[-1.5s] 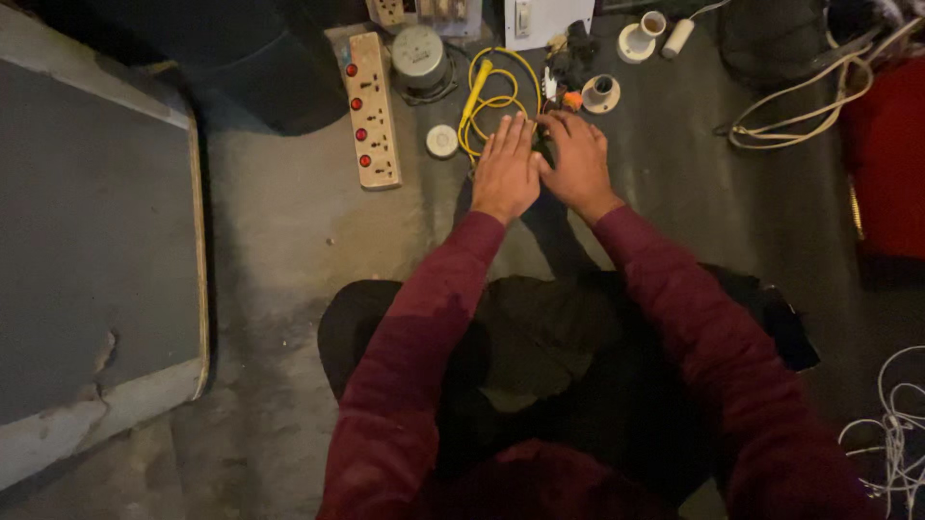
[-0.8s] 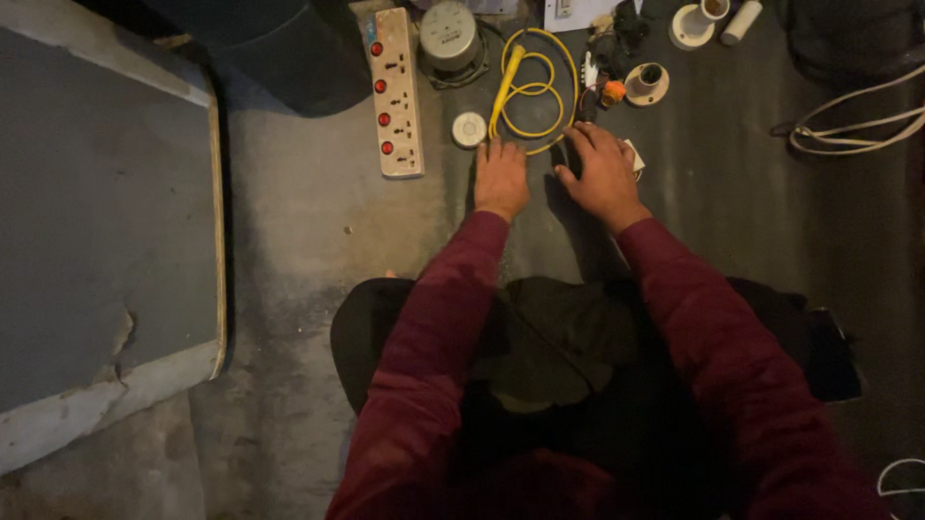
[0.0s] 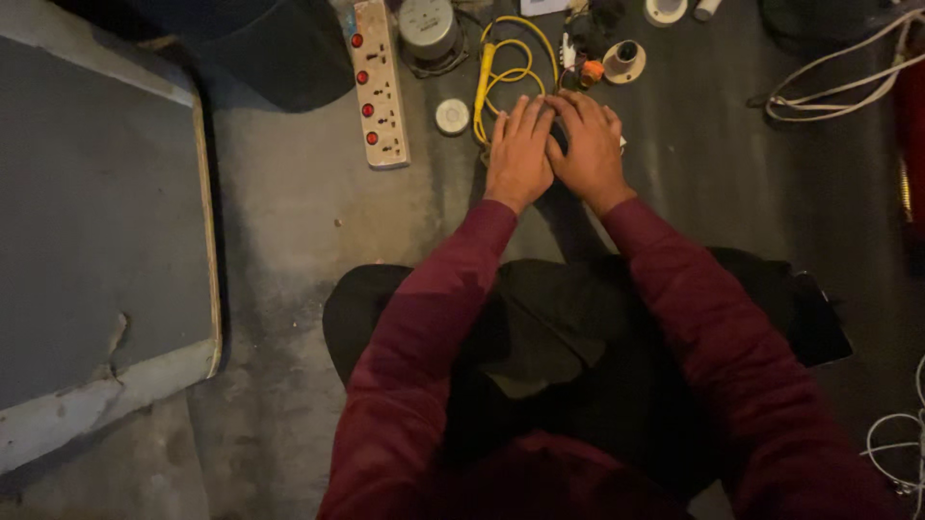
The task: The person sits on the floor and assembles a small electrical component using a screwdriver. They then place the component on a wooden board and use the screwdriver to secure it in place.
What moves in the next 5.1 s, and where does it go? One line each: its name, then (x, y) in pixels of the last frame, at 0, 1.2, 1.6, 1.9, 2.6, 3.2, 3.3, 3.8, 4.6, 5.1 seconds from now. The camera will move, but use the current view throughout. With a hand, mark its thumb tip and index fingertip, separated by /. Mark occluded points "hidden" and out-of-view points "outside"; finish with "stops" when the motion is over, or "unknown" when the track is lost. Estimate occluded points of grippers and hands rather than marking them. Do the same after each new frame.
clear plastic screwdriver bit case: hidden hidden hidden hidden outside outside outside outside (839, 71) (566, 143)
left hand: (544, 144)/(549, 108) (631, 116)/(639, 76) (660, 100)/(667, 58) (702, 98)/(710, 51) (915, 101)/outside outside outside outside (763, 123)/(740, 87) (567, 150)/(560, 137)
right hand: (547, 142)/(551, 99) (639, 114)/(654, 66) (667, 102)/(688, 52) (704, 98)/(731, 48) outside outside outside outside (784, 89)/(834, 36) (567, 124)/(579, 91)

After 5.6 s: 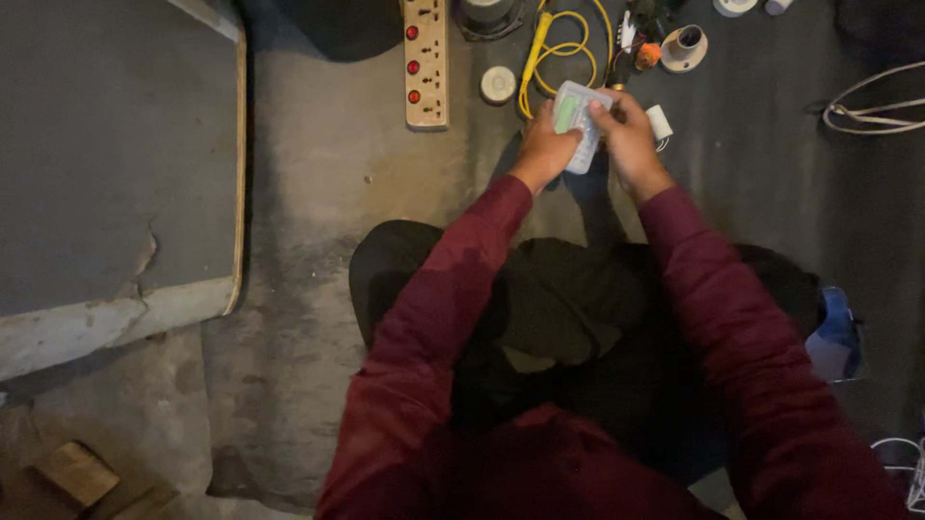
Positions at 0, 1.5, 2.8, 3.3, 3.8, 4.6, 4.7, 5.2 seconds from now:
clear plastic screwdriver bit case: (580, 124) (575, 142) (570, 159) (578, 163) (569, 141) (581, 160) stops
green precision screwdriver handle: (567, 110) hidden hidden hidden (567, 122) (581, 126) stops
left hand: (581, 129)/(554, 95) (572, 162)/(579, 107) (561, 182)/(587, 114) (560, 165)/(576, 131) (545, 163)/(551, 139) (562, 180)/(556, 119) (560, 182)/(557, 123) (551, 166)/(559, 132)
right hand: (594, 104)/(592, 96) (579, 171)/(580, 102) (566, 192)/(591, 121) (561, 181)/(586, 136) (572, 173)/(592, 134) (604, 136)/(605, 126) (599, 143)/(607, 130) (596, 148)/(608, 144)

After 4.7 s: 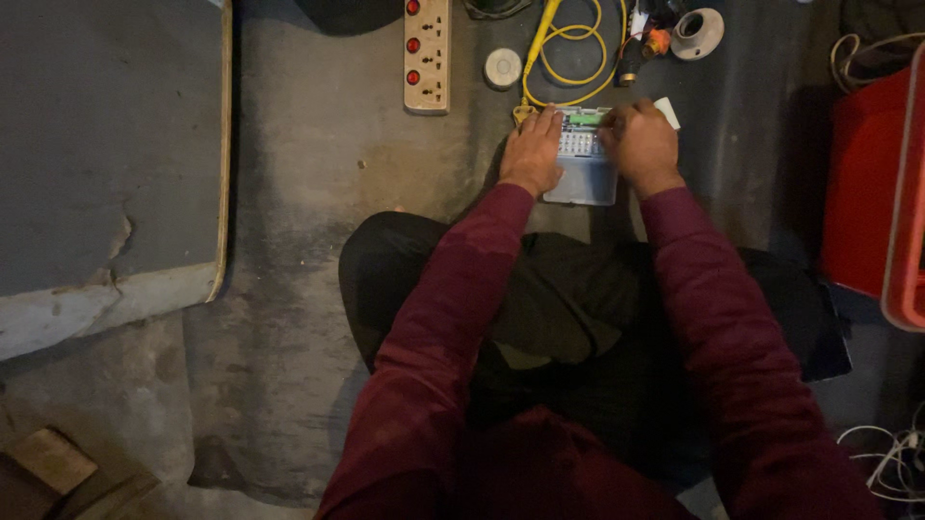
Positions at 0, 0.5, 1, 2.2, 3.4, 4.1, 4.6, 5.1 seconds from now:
green precision screwdriver handle: (584, 120) (584, 120) (584, 120) (584, 120) (584, 120) (576, 123) (609, 96) (621, 181)
thin metal screwdriver shaft: (581, 110) (581, 110) (581, 110) hidden (538, 110) (542, 121) (552, 104) (560, 111)
left hand: (558, 176)/(557, 112) (549, 159)/(559, 122) (554, 142)/(557, 128) (559, 139)/(571, 120) (546, 110)/(543, 105) (547, 122)/(542, 111) (546, 101)/(553, 94) (552, 114)/(560, 110)
right hand: (601, 136)/(610, 123) (597, 141)/(610, 137) (615, 137)/(627, 140) (618, 127)/(615, 126) (595, 132)/(607, 123) (594, 124)/(595, 116) (608, 102)/(621, 87) (622, 101)/(617, 96)

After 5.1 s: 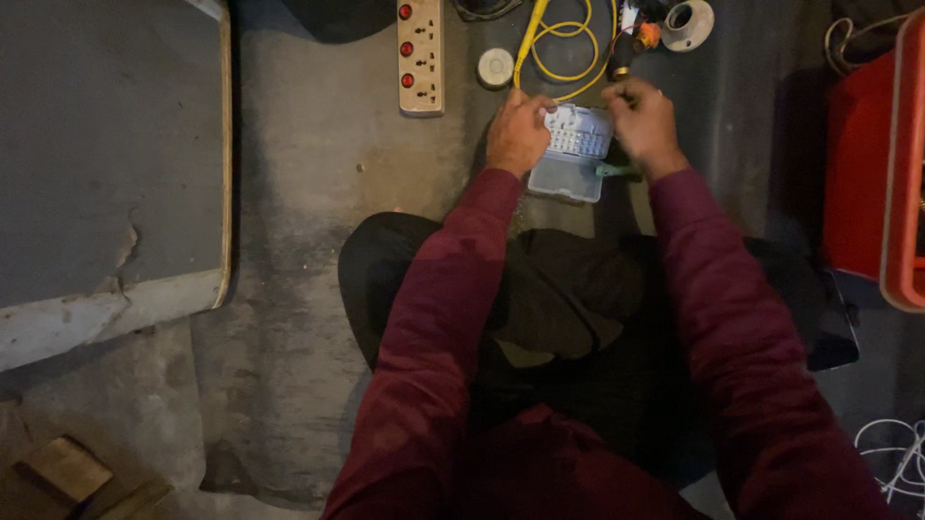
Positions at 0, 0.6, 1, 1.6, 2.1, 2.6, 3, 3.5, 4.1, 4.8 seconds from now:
green precision screwdriver handle: (614, 170) (614, 170) (601, 191) (600, 124) hidden hidden hidden (596, 119) (594, 127) (588, 130)
thin metal screwdriver shaft: (551, 110) (571, 120) (567, 131) (575, 120) (567, 113) (564, 106) (556, 112) (562, 114) (566, 122) (562, 126)
left hand: (544, 113)/(552, 109) (553, 133)/(558, 124) (553, 141)/(559, 131) (584, 126)/(581, 112) (560, 123)/(572, 107) (554, 114)/(565, 101) (554, 117)/(561, 104) (555, 122)/(564, 110) (553, 128)/(566, 116) (559, 129)/(569, 117)
right hand: (613, 98)/(609, 93) (601, 165)/(618, 139) (601, 171)/(602, 162) (614, 109)/(598, 113) (596, 101)/(602, 130) (584, 109)/(575, 109) (574, 118)/(572, 131) (576, 126)/(580, 108) (575, 139)/(580, 128) (583, 141)/(575, 131)

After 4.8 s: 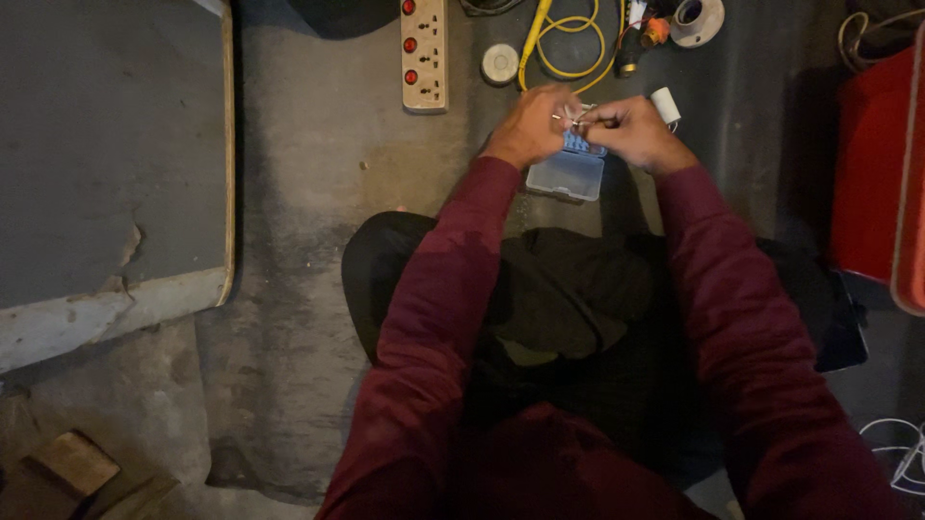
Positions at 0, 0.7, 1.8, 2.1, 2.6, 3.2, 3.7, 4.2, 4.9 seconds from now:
green precision screwdriver handle: (593, 124) (593, 114) (593, 112) (593, 111) (594, 110) (594, 111) (599, 107) (604, 104) (569, 94)
thin metal screwdriver shaft: (567, 120) (570, 105) (570, 102) (569, 101) (571, 102) (579, 108) (564, 95) (563, 93) (555, 93)
left hand: (564, 123)/(575, 111) (567, 98)/(569, 93) (558, 88)/(559, 83) (557, 87)/(558, 82) (565, 90)/(566, 83) (579, 104)/(581, 96) (567, 94)/(567, 78) (561, 91)/(562, 79) (558, 99)/(554, 77)
right hand: (588, 135)/(580, 125) (588, 122)/(581, 119) (592, 122)/(586, 116) (592, 120)/(585, 114) (593, 119)/(586, 115) (589, 120)/(585, 116) (584, 114)/(587, 100) (592, 109)/(593, 98) (574, 99)/(569, 103)

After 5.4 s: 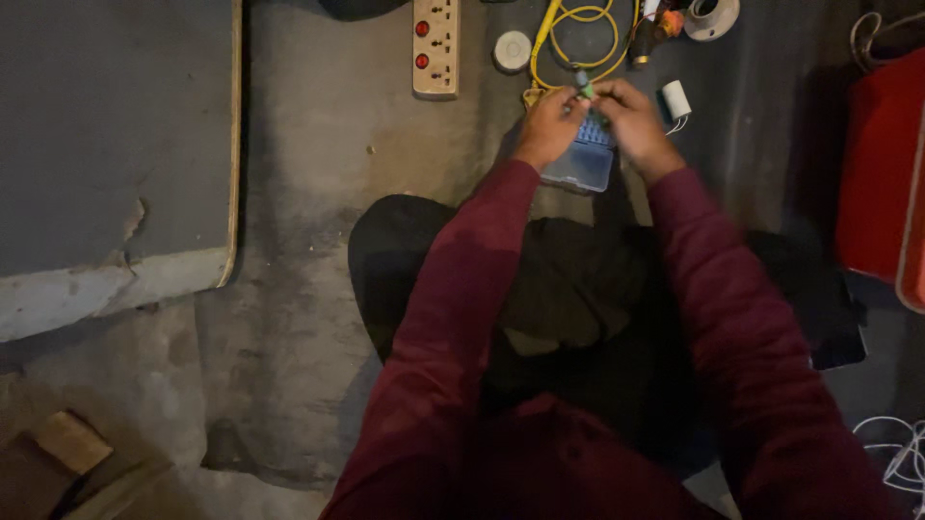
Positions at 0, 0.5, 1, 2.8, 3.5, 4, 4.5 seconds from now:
green precision screwdriver handle: (588, 91) (565, 91) (569, 108) (461, 137) (461, 137) (461, 137) hidden
black wooden speaker box: (361, 9) (361, 9) (361, 9) hidden outside outside (438, 9)
left hand: (587, 99)/(580, 89) (564, 87)/(563, 88) (573, 114)/(573, 93) unknown
right hand: (595, 97)/(589, 92) (598, 113)/(606, 105) (598, 99)/(599, 86) unknown

